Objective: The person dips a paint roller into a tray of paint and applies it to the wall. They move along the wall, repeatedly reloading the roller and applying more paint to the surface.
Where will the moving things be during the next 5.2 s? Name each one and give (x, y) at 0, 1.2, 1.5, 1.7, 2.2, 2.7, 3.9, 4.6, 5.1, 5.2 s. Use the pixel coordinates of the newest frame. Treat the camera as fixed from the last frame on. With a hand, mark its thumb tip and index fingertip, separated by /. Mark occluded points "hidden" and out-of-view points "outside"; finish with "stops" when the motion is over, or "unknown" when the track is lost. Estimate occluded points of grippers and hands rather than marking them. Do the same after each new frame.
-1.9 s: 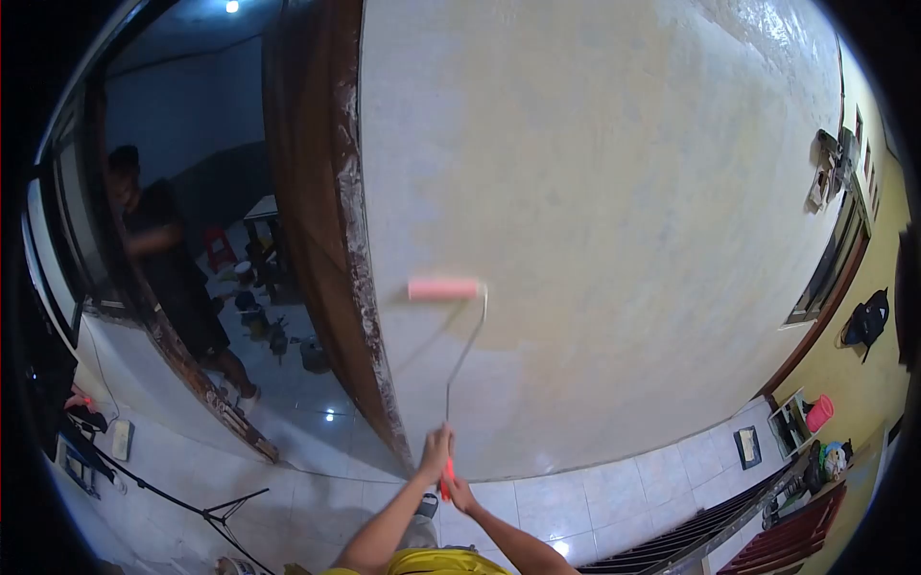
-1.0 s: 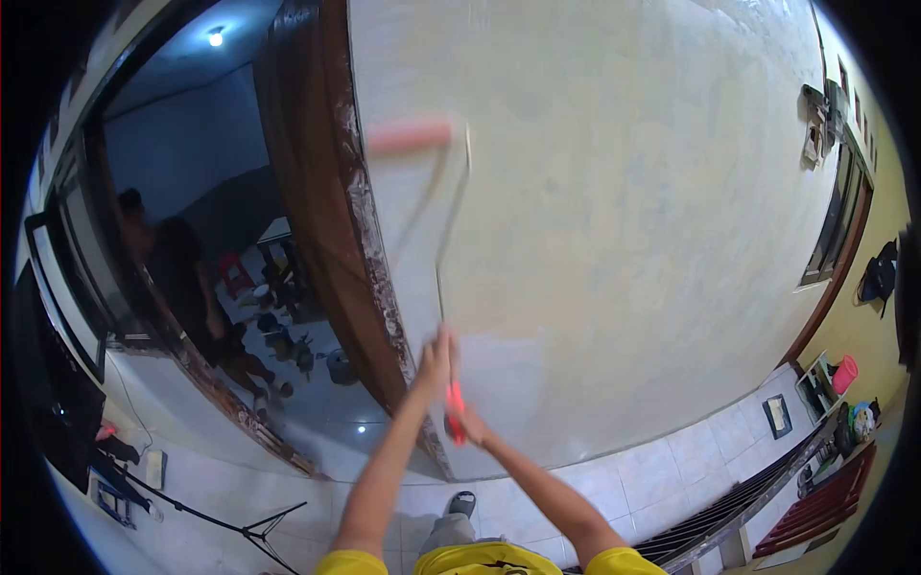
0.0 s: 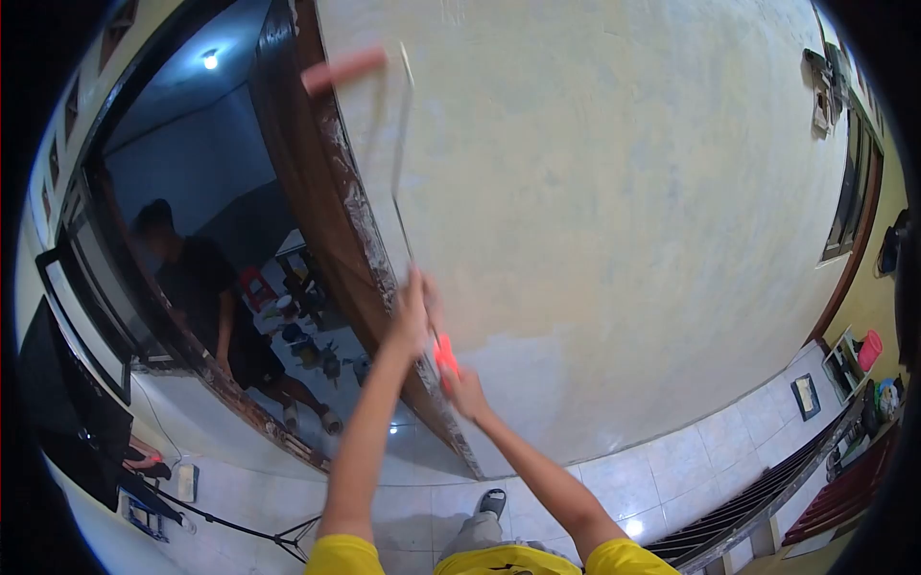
pink paint roller with long metal rod and orange handle: (394, 198) (467, 374) (459, 355) (391, 126) (482, 385) (410, 124) (481, 347) (456, 57) (496, 365) (470, 235)
left hand: (409, 269)/(426, 298) (470, 421)/(475, 427) (468, 403)/(475, 427) (407, 207)/(420, 248) (488, 424)/(492, 437) (433, 204)/(448, 246) (491, 386)/(497, 411) (463, 135)/(468, 178) (502, 407)/(510, 430) (486, 313)/(498, 342)
right hand: (444, 366)/(446, 387) (482, 473)/(480, 489) (483, 463)/(484, 481) (451, 331)/(450, 362) (494, 468)/(489, 479) (480, 329)/(474, 358) (500, 447)/(500, 458) (487, 267)/(478, 299) (510, 465)/(506, 478) (506, 397)/(501, 417)

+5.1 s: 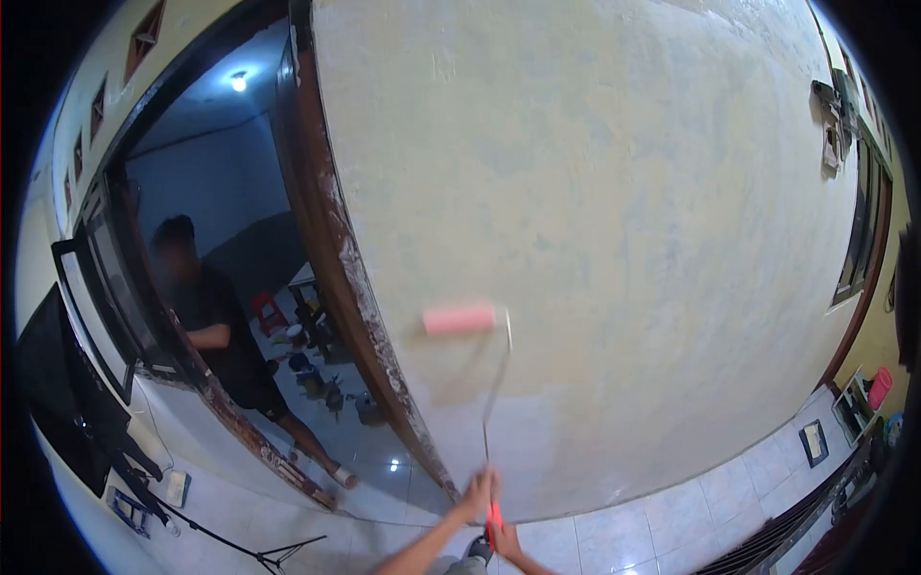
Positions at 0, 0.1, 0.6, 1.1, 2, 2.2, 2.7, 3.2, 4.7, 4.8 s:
pink paint roller with long metal rod and orange handle: (485, 420) (462, 294) (508, 396) (540, 440) (470, 426) (458, 412) (457, 430) (478, 494) (510, 502) (514, 486)
left hand: (486, 462)/(492, 484) (470, 374)/(481, 403) (513, 438)/(517, 462) (538, 450)/(544, 475) (465, 442)/(471, 461) (452, 425)/(460, 446) (452, 442)/(462, 460) (472, 495)/(478, 510) (503, 502)/(505, 517) (505, 487)/(508, 504)
right hand: (492, 517)/(487, 529) (487, 454)/(482, 472) (521, 500)/(520, 516) (574, 568)/outside (495, 514)/(495, 520) (485, 497)/(486, 501) (493, 508)/(495, 512) (483, 557)/(490, 560) (498, 570)/(499, 566) (508, 553)/(510, 548)

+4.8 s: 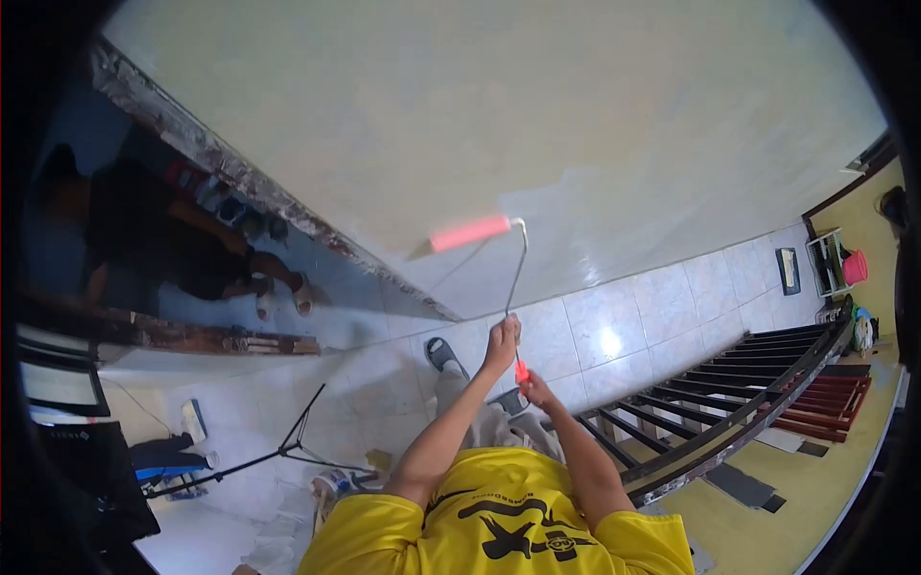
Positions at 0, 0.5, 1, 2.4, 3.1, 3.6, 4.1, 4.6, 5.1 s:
pink paint roller with long metal rod and orange handle: (511, 298) (530, 269) (533, 151) (452, 248) (389, 235) (479, 320) (505, 289) (506, 285) (421, 227)
left hand: (508, 315)/(514, 335) (534, 288)/(536, 310) (565, 203)/(566, 241) (460, 290)/(481, 312) (406, 272)/(428, 294) (477, 333)/(487, 350) (505, 305)/(512, 321) (509, 309)/(518, 331) (459, 266)/(482, 293)
right hand: (517, 380)/(517, 371) (542, 351)/(540, 345) (565, 305)/(562, 298) (505, 345)/(502, 341) (473, 325)/(477, 316) (496, 394)/(505, 392) (507, 355)/(513, 351) (532, 379)/(537, 375) (525, 342)/(528, 332)

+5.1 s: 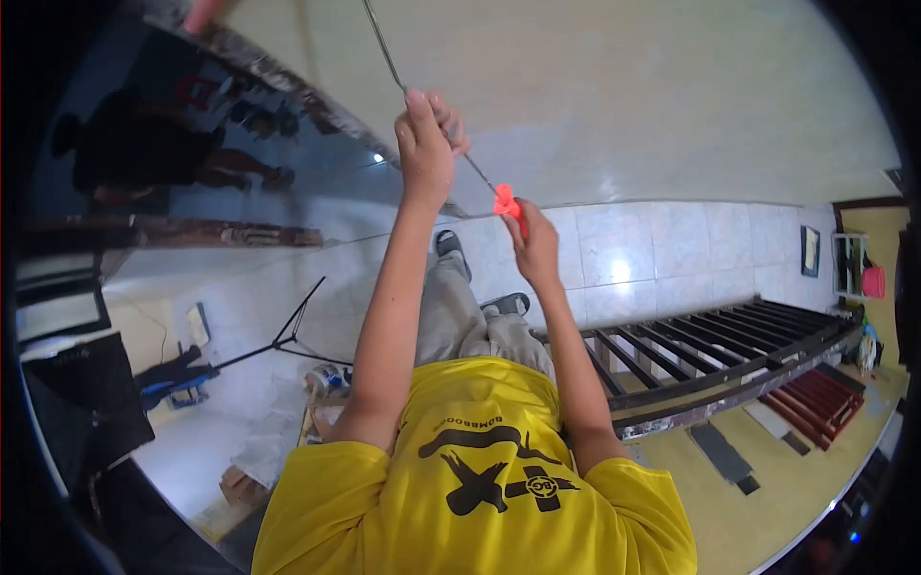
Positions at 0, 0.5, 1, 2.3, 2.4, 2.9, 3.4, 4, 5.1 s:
pink paint roller with long metal rod and orange handle: (399, 81) (597, 134) (584, 131) (585, 196) (603, 174) (673, 11) (576, 139) hidden hidden
left hand: (428, 110)/(456, 145) (584, 150)/(577, 179) (584, 151)/(582, 176) (592, 212)/(585, 233) (612, 196)/(602, 217) (691, 39)/(691, 69) (585, 169)/(587, 198) unknown
right hand: (511, 219)/(517, 209) (552, 233)/(553, 227) (572, 227)/(576, 220) (568, 291)/(565, 291) (582, 275)/(579, 274) (621, 177)/(607, 188) (587, 271)/(576, 283) (280, 9)/(307, 70) (80, 224)/(156, 265)

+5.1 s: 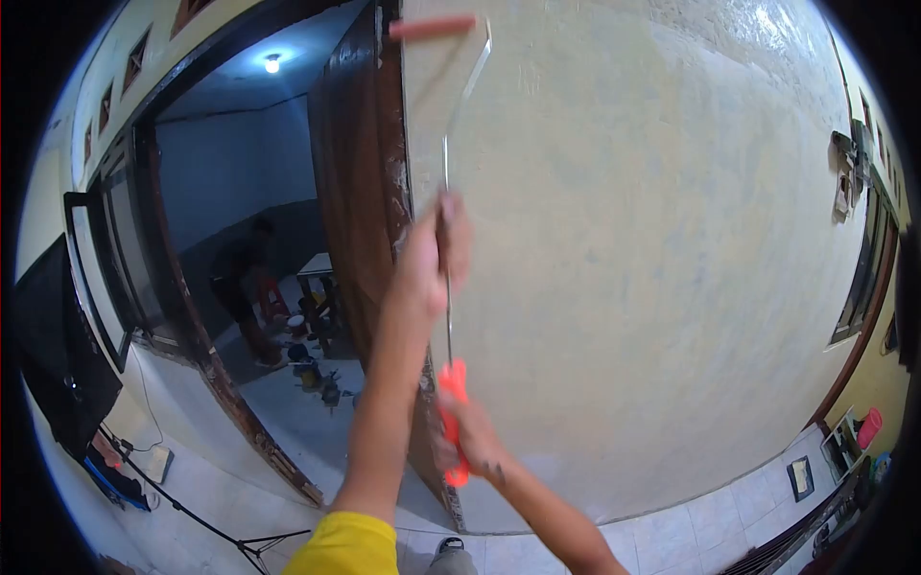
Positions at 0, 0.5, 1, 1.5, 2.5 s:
pink paint roller with long metal rod and orange handle: (445, 184) (500, 469) (508, 490) (572, 508) (742, 543)
left hand: (446, 197)/(449, 215) (501, 486)/(509, 498) (509, 503)/(516, 515) (580, 522)/(583, 522) (718, 468)/(715, 474)
right hand: (443, 390)/(445, 424) (501, 547)/(502, 552) (506, 559)/(512, 561) (548, 563)/(554, 565) (724, 555)/(720, 558)

